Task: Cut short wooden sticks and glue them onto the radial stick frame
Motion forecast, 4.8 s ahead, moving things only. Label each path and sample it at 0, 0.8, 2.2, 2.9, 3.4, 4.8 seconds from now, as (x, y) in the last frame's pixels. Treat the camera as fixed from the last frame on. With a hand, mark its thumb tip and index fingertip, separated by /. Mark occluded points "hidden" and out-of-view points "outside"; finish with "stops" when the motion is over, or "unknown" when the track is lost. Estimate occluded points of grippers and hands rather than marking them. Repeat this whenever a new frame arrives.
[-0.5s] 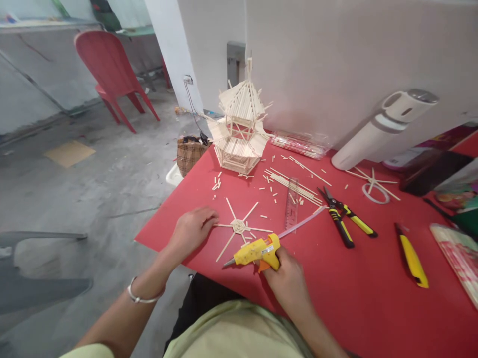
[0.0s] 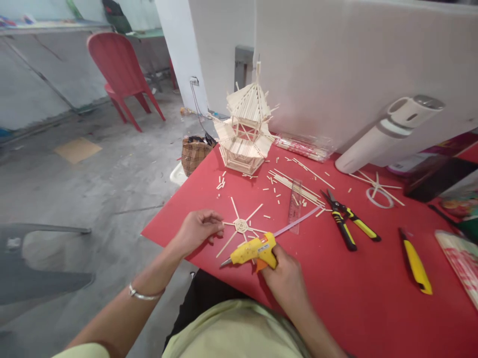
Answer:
yellow hot glue gun: (255, 251) (264, 217) (245, 210) (243, 211) (245, 211) (249, 207)
left hand: (227, 226)/(222, 223) (236, 230)/(229, 231) (229, 233)/(225, 233) stops
right hand: (263, 258)/(265, 255) (266, 230)/(275, 217) (259, 218)/(259, 210) (259, 217)/(257, 208) (259, 217)/(257, 208) (261, 216)/(264, 208)

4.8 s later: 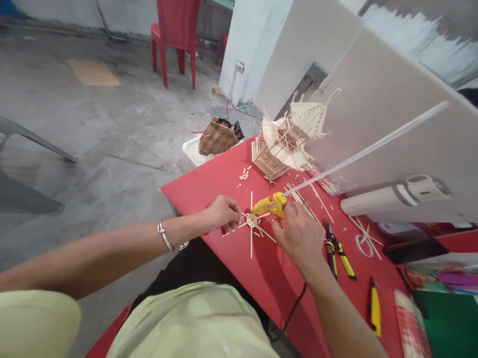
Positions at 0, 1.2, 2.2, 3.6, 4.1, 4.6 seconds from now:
yellow hot glue gun: (270, 205) (310, 247) stops
left hand: (243, 221)/(240, 219) (252, 219)/(244, 216) (252, 217)/(247, 217) (256, 218)/(249, 217) stops
right hand: (280, 217)/(285, 211) (318, 261)/(315, 256) (255, 240)/(251, 243) stops

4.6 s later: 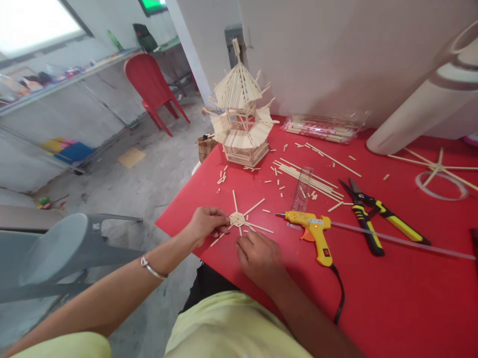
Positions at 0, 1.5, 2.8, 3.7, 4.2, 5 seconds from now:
left hand: (235, 220)/(228, 221) (229, 222)/(231, 221) (229, 221)/(231, 221) (224, 217)/(227, 218) stops

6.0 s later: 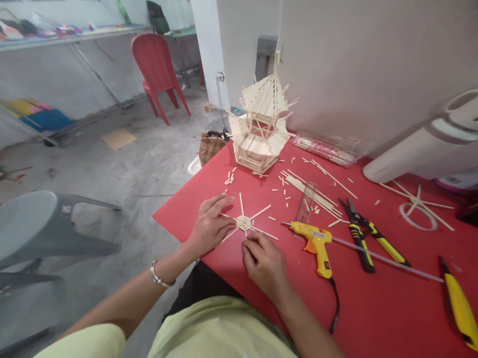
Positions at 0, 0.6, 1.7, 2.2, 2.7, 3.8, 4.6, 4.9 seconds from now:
six-spoke stick frame with hexagonal center: (243, 223) (243, 222) (244, 222) (242, 222) (235, 223) stops
left hand: (233, 223)/(236, 224) (234, 223)/(236, 223) (233, 221)/(236, 222) (228, 241)/(224, 239) (227, 233)/(225, 234) (236, 230)/(233, 240) (235, 230)/(230, 244) (228, 240)/(227, 250)
right hand: (249, 247)/(242, 245) (249, 247)/(242, 244) (249, 247)/(242, 245) (249, 255)/(246, 254) (247, 250)/(241, 245) (240, 235)/(234, 235) (240, 242)/(230, 233) (241, 252)/(232, 242)

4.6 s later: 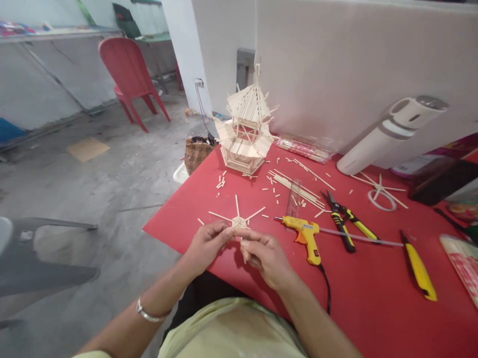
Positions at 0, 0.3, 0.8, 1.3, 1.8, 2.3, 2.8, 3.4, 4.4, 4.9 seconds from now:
yellow hot glue gun: (304, 231) (304, 231) (304, 231) (304, 231) (304, 231) (304, 231) (304, 231) (303, 229) (315, 226) (309, 224)
short wooden stick piece: hidden hidden hidden hidden hidden hidden (234, 240) (224, 227) (230, 238) (223, 232)
left hand: (235, 230)/(230, 246) (229, 242)/(228, 252) (203, 220)/(202, 223) (222, 184)/(221, 187) (216, 196)/(222, 196) (213, 227)/(212, 236) (237, 238)/(234, 244) (225, 238)/(224, 243) (231, 240)/(233, 242) (225, 232)/(224, 236)
right hand: (241, 241)/(230, 235) (242, 251)/(232, 243) (241, 258)/(247, 264) (242, 253)/(244, 261) (247, 247)/(246, 252) (249, 236)/(251, 240) (241, 243)/(233, 243) (301, 244)/(315, 240) (319, 239)/(327, 237) (241, 235)/(244, 240)

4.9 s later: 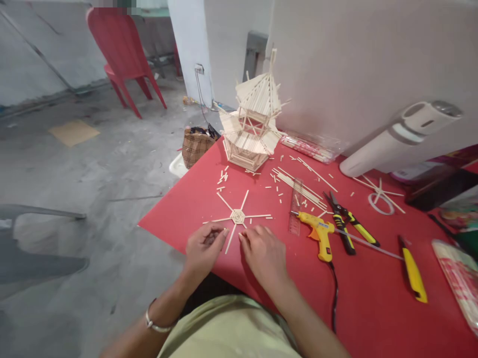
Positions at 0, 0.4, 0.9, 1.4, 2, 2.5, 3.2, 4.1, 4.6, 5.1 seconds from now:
yellow hot glue gun: (318, 227) (318, 227) (318, 227) (318, 227) (318, 227) (318, 227) (318, 227) (318, 227) (317, 227) (339, 225)
clear plastic ruler: (296, 207) (296, 207) (296, 207) (296, 207) (296, 207) (296, 207) (296, 207) (296, 207) (296, 207) (308, 211)
short wooden stick piece: (225, 231) (230, 231) (228, 233) (228, 233) (230, 233) (230, 233) (226, 224) (220, 223) (227, 225) (228, 221)
left hand: (227, 231)/(225, 235) (229, 234)/(228, 237) (228, 234)/(227, 238) (228, 235)/(228, 238) (228, 235)/(228, 238) (228, 235)/(228, 240) (225, 229)/(227, 231) (222, 224)/(219, 226) (231, 226)/(225, 228) (231, 222)/(224, 230)
right hand: (243, 234)/(245, 239) (246, 245)/(247, 250) (268, 200)/(270, 204) (257, 223)/(257, 227) (269, 215)/(270, 217) (266, 198)/(267, 200) (250, 206)/(251, 207) (246, 246)/(250, 249) (320, 239)/(324, 235) (328, 238)/(328, 238)

